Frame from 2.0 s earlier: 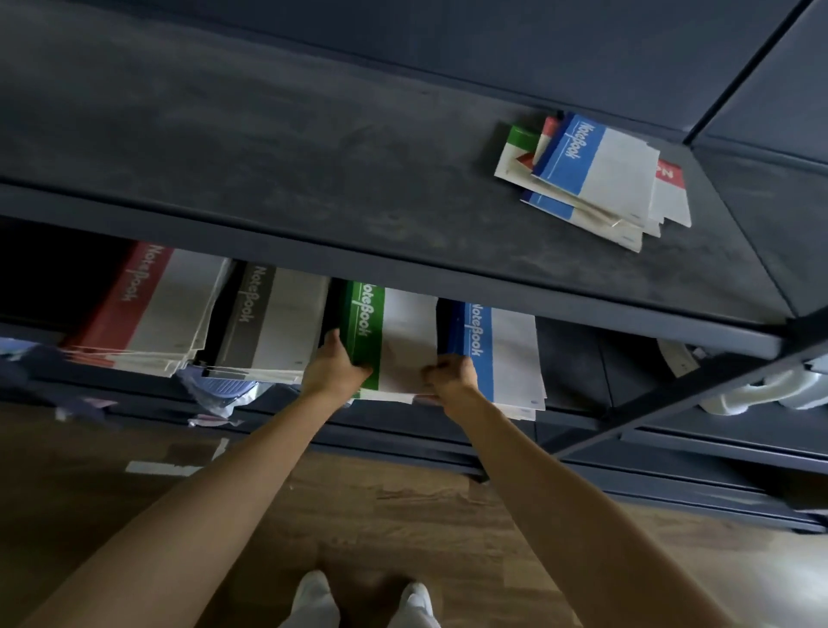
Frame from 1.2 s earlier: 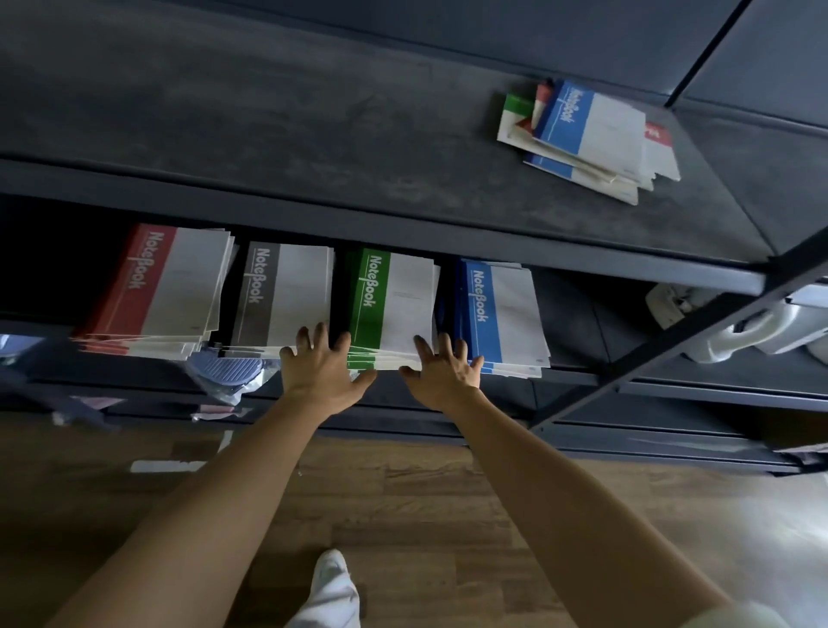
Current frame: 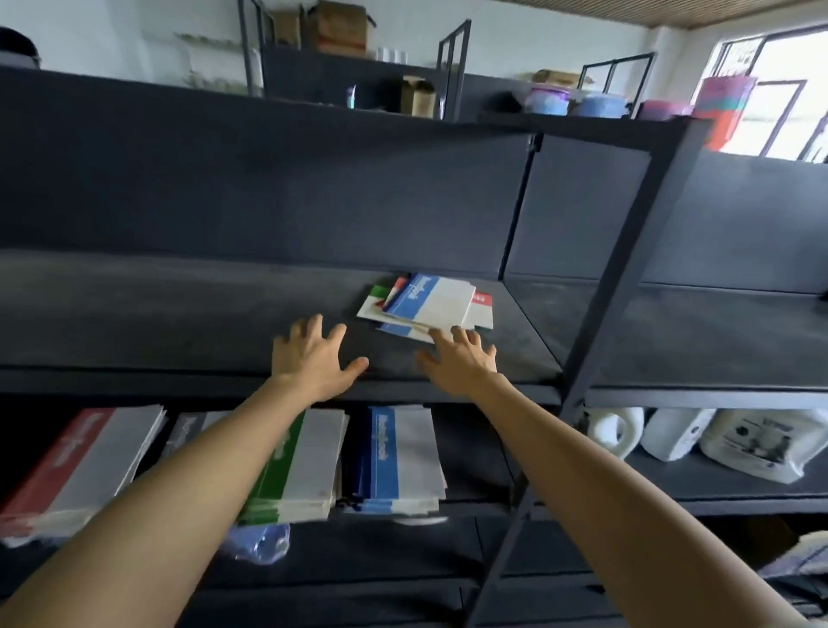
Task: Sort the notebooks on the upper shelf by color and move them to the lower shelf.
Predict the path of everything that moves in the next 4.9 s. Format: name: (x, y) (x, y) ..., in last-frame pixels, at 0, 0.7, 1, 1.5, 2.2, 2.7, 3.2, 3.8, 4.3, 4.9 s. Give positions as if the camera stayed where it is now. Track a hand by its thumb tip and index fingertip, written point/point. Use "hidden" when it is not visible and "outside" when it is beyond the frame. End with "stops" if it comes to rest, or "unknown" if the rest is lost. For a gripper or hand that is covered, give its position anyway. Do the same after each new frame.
blue notebook: (431, 300) (431, 300) (430, 287) (347, 297) (329, 302) (321, 324) (325, 322) (327, 326) (295, 274) (275, 279)
red notebook: (481, 309) (481, 309) (481, 309) (443, 300) (386, 274) (349, 289) (341, 281) (337, 285) (311, 300) (295, 307)
gray notebook: hidden hidden hidden (430, 264) (430, 264) (430, 264) (423, 277) (416, 280) (322, 270) (306, 274)
red notebook: (391, 306) (391, 306) (391, 306) (391, 306) (391, 306) (391, 306) (391, 306) (391, 306) (439, 295) (438, 294)
left hand: (367, 356)/(341, 320) (385, 291)/(376, 291) (382, 262)/(391, 292) (334, 288)/(328, 292) (311, 297)/(307, 301) (322, 284)/(322, 294) (321, 285)/(316, 286) (318, 288)/(313, 286) (324, 290)/(316, 279) (306, 292)/(298, 287)
right hand: (418, 353)/(430, 333) (400, 313)/(407, 298) (409, 296)/(409, 289) (403, 314)/(415, 302) (406, 277)/(394, 272) (389, 297)/(381, 281) (390, 307)/(411, 314) (406, 296)/(408, 288) (389, 296)/(402, 294) (412, 298)/(408, 292)

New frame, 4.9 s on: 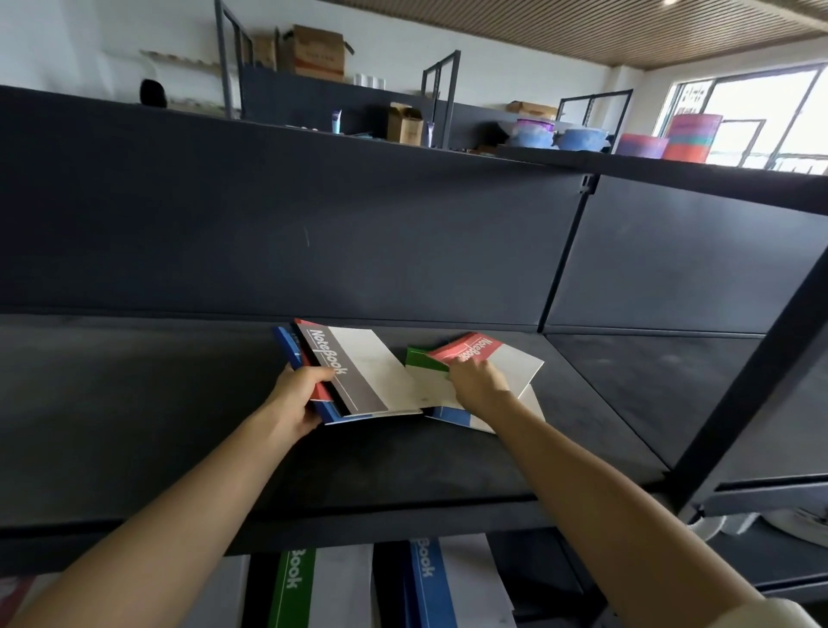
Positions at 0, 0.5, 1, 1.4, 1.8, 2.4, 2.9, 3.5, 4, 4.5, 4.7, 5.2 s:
blue notebook: (290, 350) (312, 346) (331, 345) (367, 442) (345, 429) (360, 431) (345, 415) hidden hidden hidden hidden hidden
red notebook: (492, 361) (376, 363) (398, 366) (386, 378) (355, 368) (363, 320) (345, 321) (322, 322) (386, 334) (390, 619) outside outside
green notebook: (427, 373) (427, 373) (427, 373) (481, 382) (472, 368) (397, 376) (355, 366) (312, 350) (336, 393) outside outside outside
blue notebook: (459, 417) (459, 417) (459, 417) (459, 417) (459, 417) (459, 417) (484, 376) (390, 373) (432, 428) outside outside outside
left hand: (337, 372)/(320, 360) (358, 359)/(342, 354) (379, 365)/(364, 355) (373, 379)/(354, 366) (337, 372)/(325, 368) (367, 374)/(376, 380) (335, 370)/(335, 363) (350, 369)/(351, 366) (385, 441)/(382, 442) outside outside outside
right hand: (464, 370)/(455, 360) (407, 408)/(380, 386) (444, 384)/(447, 387) (454, 406)/(465, 392) (489, 379)/(479, 370) (426, 355)/(426, 340) (453, 401)/(452, 387) (393, 422)/(379, 411) (477, 459)/(478, 448) outside outside outside

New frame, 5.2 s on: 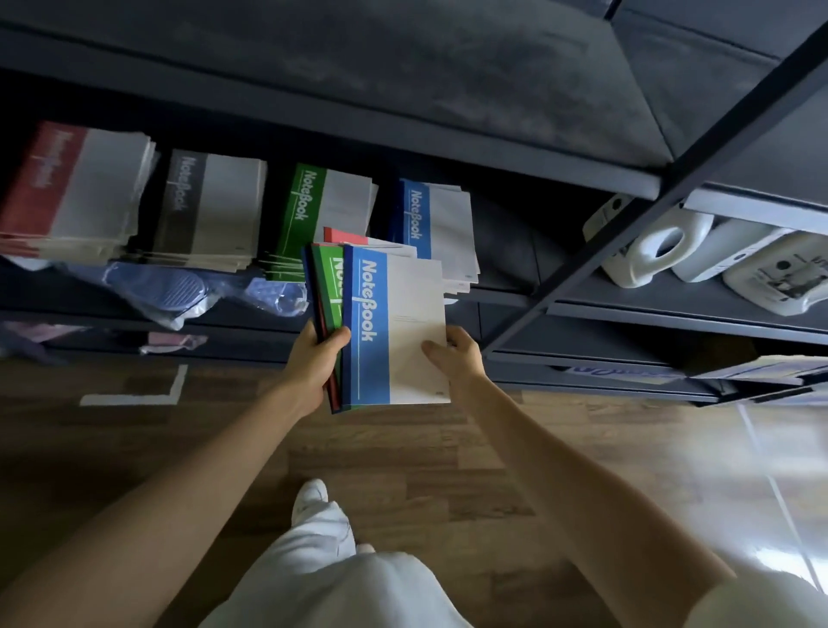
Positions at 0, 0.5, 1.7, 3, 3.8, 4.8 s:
blue notebook: hidden (306, 259) (234, 278) (123, 228) outside outside
red notebook: (352, 238) (341, 213) (261, 303) (222, 270) (91, 243) (90, 189)
green notebook: (330, 287) (334, 274) (328, 297) (319, 211) stops
blue notebook: (396, 328) (396, 291) (439, 237) stops
left hand: (347, 330)/(349, 321) (341, 286)/(340, 285) (306, 307)/(285, 291) (191, 277)/(174, 252) outside outside
right hand: (424, 346)/(429, 334) (433, 324)/(431, 323) (368, 310)/(379, 290) (245, 283)/(262, 292) (144, 268)/(144, 256) (115, 224)/(106, 208)

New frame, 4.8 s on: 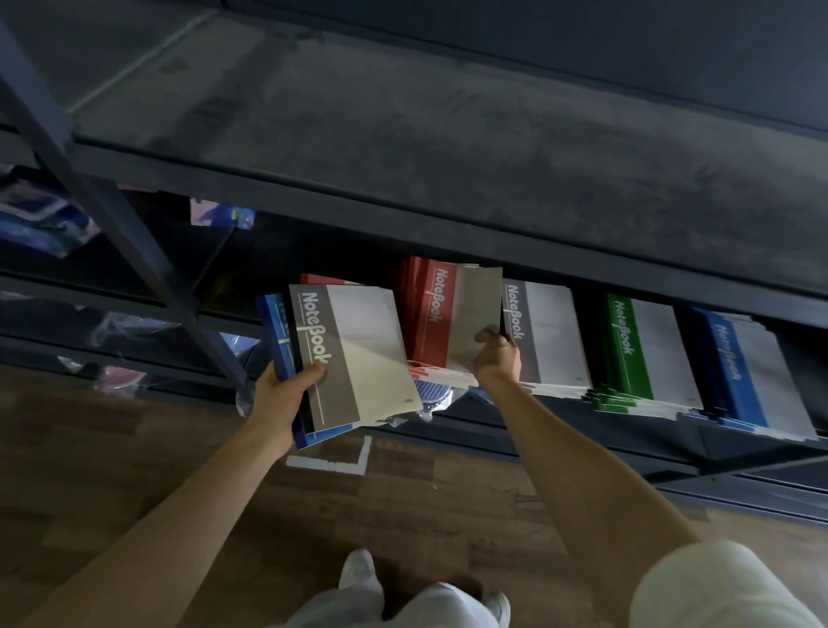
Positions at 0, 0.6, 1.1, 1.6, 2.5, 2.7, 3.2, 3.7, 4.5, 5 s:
blue notebook: (276, 337) (381, 326) (452, 329) (463, 328) (428, 352) (420, 372) (473, 383) (634, 406) (618, 389) (430, 397)
red notebook: (323, 280) hidden hidden hidden (487, 354) (481, 369) (532, 391) (708, 409) (667, 373) (488, 329)
gray notebook: (354, 355) (452, 354) (528, 360) (551, 351) (568, 340) (558, 335) stops
red notebook: (455, 317) (461, 291) stops
left hand: (323, 365)/(311, 347) (426, 373)/(414, 349) (497, 365)/(483, 353) (512, 355)/(492, 344) (483, 382)/(460, 365) (483, 402)/(450, 385) (532, 424)/(510, 400) (679, 437)/(666, 419) (676, 412)/(654, 392) (441, 424)/(408, 401)
right hand: (493, 356)/(475, 337) (480, 381)/(498, 378) (570, 378)/(570, 370) (568, 374)/(583, 371) (593, 370)/(579, 352) (573, 377)/(562, 351) (568, 410)/(564, 419) (752, 461)/(735, 444) (715, 401)/(701, 382) (539, 359)/(519, 337)

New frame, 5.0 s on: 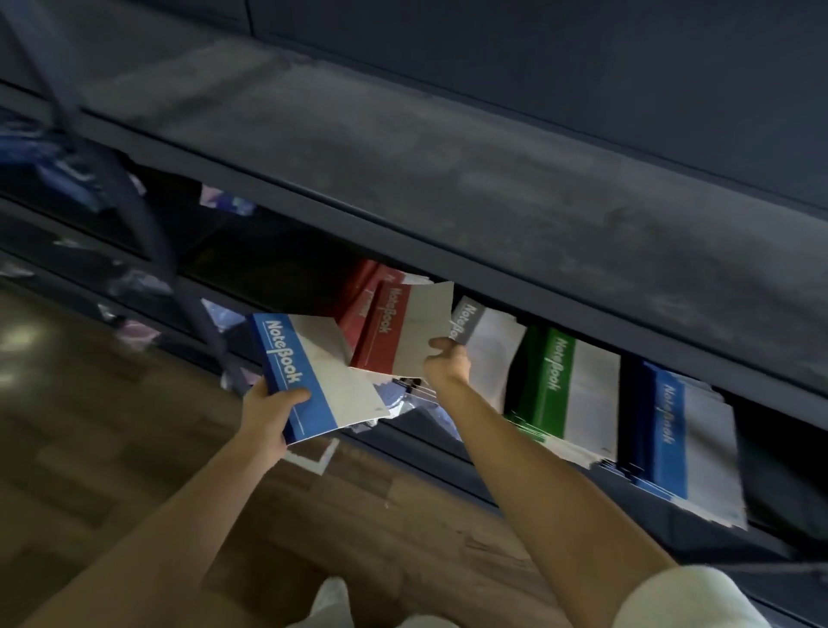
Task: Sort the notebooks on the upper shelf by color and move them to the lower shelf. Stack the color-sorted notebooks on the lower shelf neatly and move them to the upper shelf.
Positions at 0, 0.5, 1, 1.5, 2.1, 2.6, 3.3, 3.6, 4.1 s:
blue notebook: (321, 373) (269, 359) (396, 367) (621, 438) (689, 443) (696, 438) stops
red notebook: (402, 329) (380, 315) (388, 314) (388, 314) (388, 314) (388, 314) (388, 314) (388, 314) hidden
stack of red notebooks: (365, 295) (365, 295) (365, 295) (365, 295) (365, 295) (365, 295) (365, 295) (365, 295) (372, 311)
left hand: (310, 392)/(295, 369) (253, 376)/(232, 360) (386, 390)/(376, 364) (596, 443)/(556, 410) (604, 462)/(566, 427) (545, 452)/(512, 417) (304, 355)/(287, 335) (319, 333)/(300, 335) (360, 319)/(331, 324)
right hand: (440, 365)/(432, 343) (400, 343)/(412, 335) (436, 394)/(435, 384) (684, 490)/(675, 466) (762, 486)/(743, 477) (584, 465)/(586, 434) (374, 368)/(395, 373) (373, 346)/(382, 381) (375, 338)/(378, 362)

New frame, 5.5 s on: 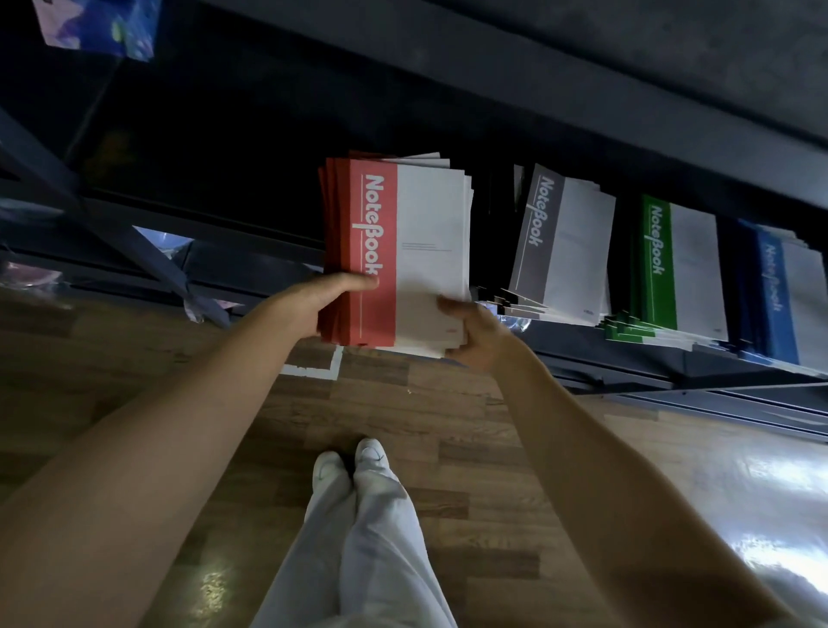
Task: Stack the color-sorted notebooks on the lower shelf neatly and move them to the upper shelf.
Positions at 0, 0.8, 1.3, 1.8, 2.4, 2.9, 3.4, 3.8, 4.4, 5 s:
stack of red notebooks: (399, 254) (382, 269) (342, 393) hidden hidden outside outside outside outside outside
left hand: (385, 286)/(356, 286) (365, 269)/(342, 271) (341, 422)/(305, 397) unknown
right hand: (432, 307)/(427, 306) (390, 285)/(395, 298) (377, 433)/(381, 382) outside/(827, 124) unknown

